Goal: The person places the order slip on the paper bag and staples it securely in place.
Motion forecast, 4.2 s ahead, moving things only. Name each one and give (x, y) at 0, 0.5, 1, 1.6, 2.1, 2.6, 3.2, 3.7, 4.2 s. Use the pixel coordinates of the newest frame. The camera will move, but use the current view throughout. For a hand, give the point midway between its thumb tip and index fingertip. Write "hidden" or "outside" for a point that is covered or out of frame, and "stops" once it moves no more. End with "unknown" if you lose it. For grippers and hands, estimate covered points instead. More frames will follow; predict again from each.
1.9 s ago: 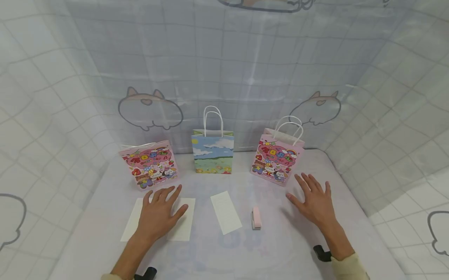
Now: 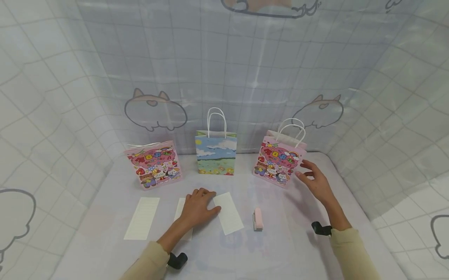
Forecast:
pink cartoon paper bag: (279, 160) (279, 160) (279, 161) (280, 162) (280, 164) (279, 164) (279, 166) (275, 165) (270, 166)
right hand: (296, 167) (293, 163) (291, 162) (292, 163) (292, 166) (292, 166) (292, 167) (288, 167) (284, 168)

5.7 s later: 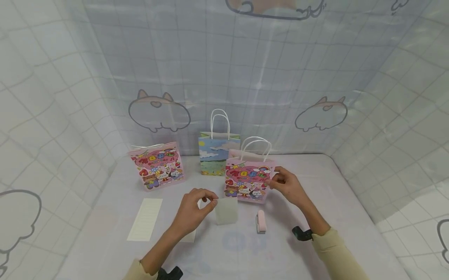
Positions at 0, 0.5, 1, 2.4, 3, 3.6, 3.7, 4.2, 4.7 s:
pink cartoon paper bag: (249, 179) (239, 185) (232, 191) (230, 196) stops
white order slip: (226, 211) (230, 209) (232, 203) (231, 194) stops
left hand: (211, 202) (214, 202) (217, 199) (213, 185) (211, 181) stops
right hand: (262, 177) (253, 182) (246, 188) (243, 193) (242, 194) (241, 192) (241, 191) (239, 181) (235, 182)

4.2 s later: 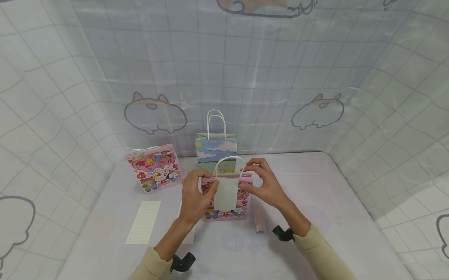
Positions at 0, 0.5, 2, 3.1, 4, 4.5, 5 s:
right hand: (235, 181) (232, 181) (229, 180) (229, 181) (240, 180) (250, 200) (254, 223)

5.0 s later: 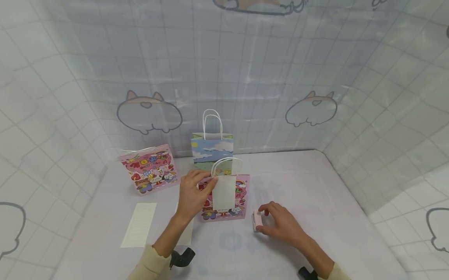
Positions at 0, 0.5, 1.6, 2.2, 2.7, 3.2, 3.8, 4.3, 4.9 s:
small pink stapler: (257, 221) (258, 221) (260, 221) (262, 223) (261, 223) (262, 224) (261, 224) (265, 203) (266, 183)
right hand: (252, 222) (252, 225) (258, 224) (259, 222) (257, 222) (256, 229) (256, 227) (260, 208) (261, 187)

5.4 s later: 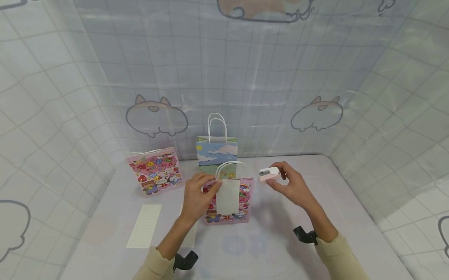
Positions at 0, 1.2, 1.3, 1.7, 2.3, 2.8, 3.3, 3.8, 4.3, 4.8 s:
small pink stapler: (269, 174) (247, 161) (244, 161) (238, 164) (230, 170) (229, 173) stops
right hand: (264, 177) (242, 163) (238, 163) (232, 165) (224, 173) (221, 176) stops

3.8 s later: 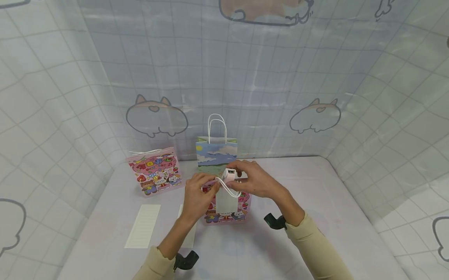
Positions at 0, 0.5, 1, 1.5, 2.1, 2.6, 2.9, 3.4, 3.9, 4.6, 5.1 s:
right hand: (220, 179) (220, 178) (219, 179) (219, 179) (222, 185) stops

